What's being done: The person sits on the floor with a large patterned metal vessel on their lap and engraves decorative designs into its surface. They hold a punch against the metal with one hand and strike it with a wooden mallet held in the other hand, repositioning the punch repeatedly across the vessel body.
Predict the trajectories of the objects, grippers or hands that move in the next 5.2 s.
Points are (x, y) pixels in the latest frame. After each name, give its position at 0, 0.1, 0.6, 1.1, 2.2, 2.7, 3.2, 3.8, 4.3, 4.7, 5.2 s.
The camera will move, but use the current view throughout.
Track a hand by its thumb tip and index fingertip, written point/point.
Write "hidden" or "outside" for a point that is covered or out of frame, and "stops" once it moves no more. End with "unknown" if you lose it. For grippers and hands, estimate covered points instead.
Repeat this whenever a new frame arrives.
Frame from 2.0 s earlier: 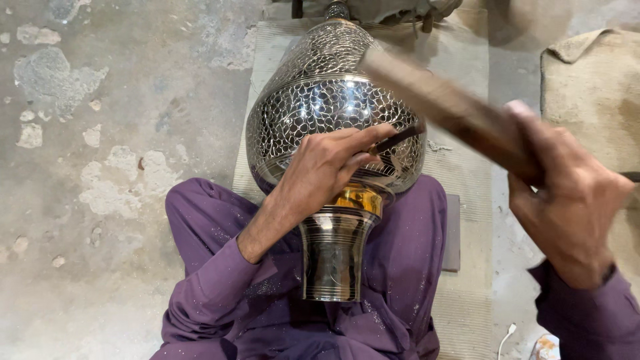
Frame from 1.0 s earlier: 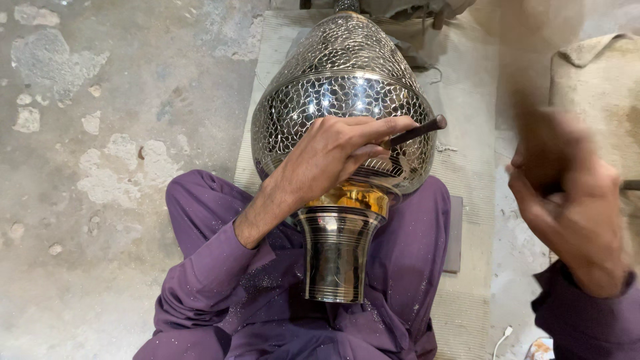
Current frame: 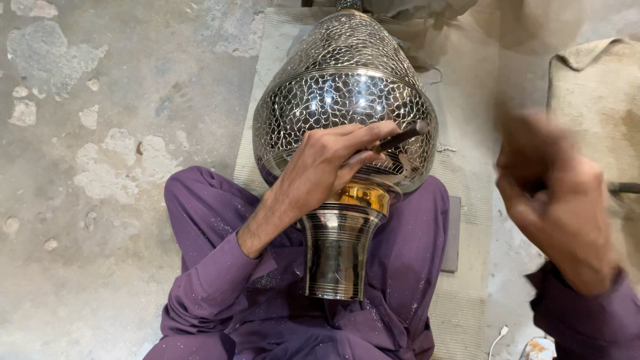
wooden mallet stick: (528, 95) (453, 120) (477, 102) (458, 113) (460, 115) (509, 103) (494, 105) (442, 107) (475, 95) (465, 93) (457, 92)
dark metal engraving punch: (394, 141) (393, 142) (406, 129) (398, 133) (389, 131) (401, 134) (390, 130) (380, 132) (391, 124) (387, 127) (380, 129)
left hand: (378, 159)/(396, 123) (378, 159)/(396, 126) (382, 148)/(408, 118) (378, 152)/(399, 117) (378, 147)/(393, 116) (375, 148)/(407, 122) (372, 148)/(387, 114) (368, 150)/(378, 120) (373, 146)/(392, 111) (370, 146)/(386, 113) (365, 148)/(376, 116)
right hand: (506, 174)/(527, 118) (521, 154)/(522, 120) (516, 160)/(531, 107) (508, 164)/(506, 119) (522, 160)/(516, 116) (509, 166)/(536, 106) (509, 159)/(519, 108) (517, 144)/(507, 97) (503, 161)/(529, 99) (525, 145)/(537, 85) (517, 129)/(522, 81)

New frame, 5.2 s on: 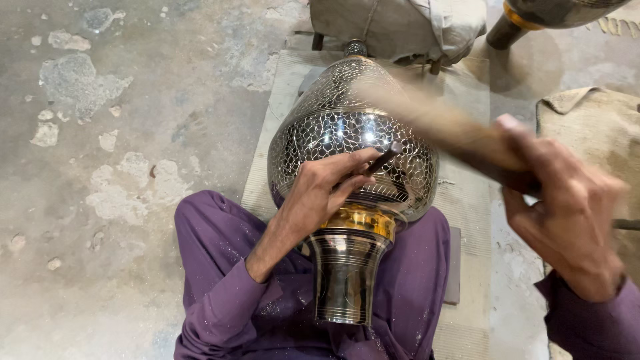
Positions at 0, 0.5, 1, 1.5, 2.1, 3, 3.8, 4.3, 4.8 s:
wooden mallet stick: (452, 130) (459, 129) (454, 134) (437, 142) (460, 103) (472, 132) (528, 78) (491, 86) (474, 117)
dark metal engraving punch: (380, 162) (376, 166) (389, 158) (382, 162) (379, 162) (396, 155) (382, 163) (373, 163) (377, 152)
left hand: (365, 180)/(377, 149) (366, 180)/(377, 155) (372, 179)/(390, 146) (370, 180)/(383, 148) (366, 178)/(376, 149) (381, 174)/(395, 142) (373, 178)/(382, 151) (366, 179)/(372, 151) (369, 172)/(377, 140)
right hand: (511, 166)/(512, 121) (503, 172)/(505, 128) (509, 188)/(518, 133) (516, 178)/(503, 134) (524, 155)/(543, 103) (555, 178)/(537, 119) (520, 162)/(547, 105) (523, 164)/(536, 104) (532, 166)/(536, 109)

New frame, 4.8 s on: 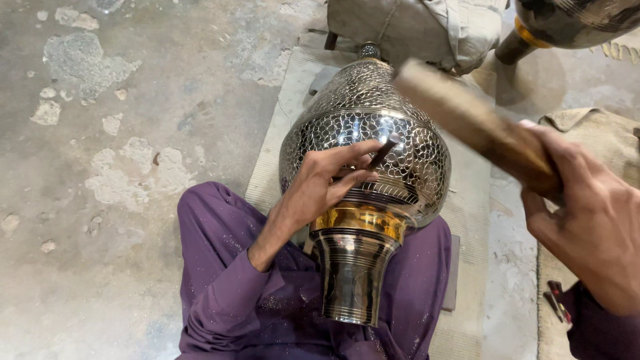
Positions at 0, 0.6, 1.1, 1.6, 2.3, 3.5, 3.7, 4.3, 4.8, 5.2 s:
wooden mallet stick: (478, 128) (497, 108) (474, 100) (462, 107) (459, 138) (421, 146) (421, 145) (454, 128) (458, 104) (432, 102)
dark metal engraving punch: (379, 156) (378, 164) (371, 164) (364, 166) (379, 160) (357, 168) (357, 167) (371, 159) (367, 165) (356, 165)
left hand: (369, 175)/(380, 144) (366, 179)/(380, 150) (363, 182)/(371, 153) (359, 180)/(365, 154) (365, 178)/(377, 150) (355, 182)/(358, 158) (354, 184)/(356, 158) (359, 180)/(367, 151) (358, 183)/(367, 154) (352, 183)/(357, 155)
right hand: (531, 181)/(539, 125) (522, 171)/(545, 113) (522, 163)/(539, 101) (513, 162)/(522, 103) (542, 182)/(519, 122) (509, 169)/(487, 123) (520, 169)/(485, 128) (536, 180)/(530, 118) (511, 177)/(509, 119) (508, 159)/(496, 102)

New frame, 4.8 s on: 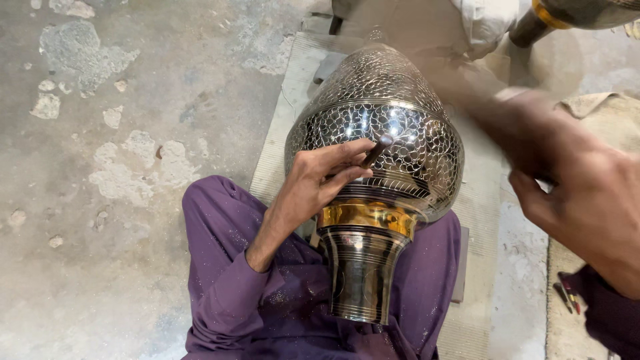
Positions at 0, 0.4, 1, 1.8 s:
wooden mallet stick: (468, 90) (442, 89) (433, 77) (451, 346)
dark metal engraving punch: (373, 154) (362, 154) (352, 159) (258, 212)
left hand: (364, 173)/(373, 143) (358, 172)/(363, 144) (353, 177)/(351, 150) (271, 216)/(266, 210)
right hand: (522, 166)/(522, 106) (520, 148)/(510, 88) (506, 153)/(513, 82) (479, 338)/(455, 331)

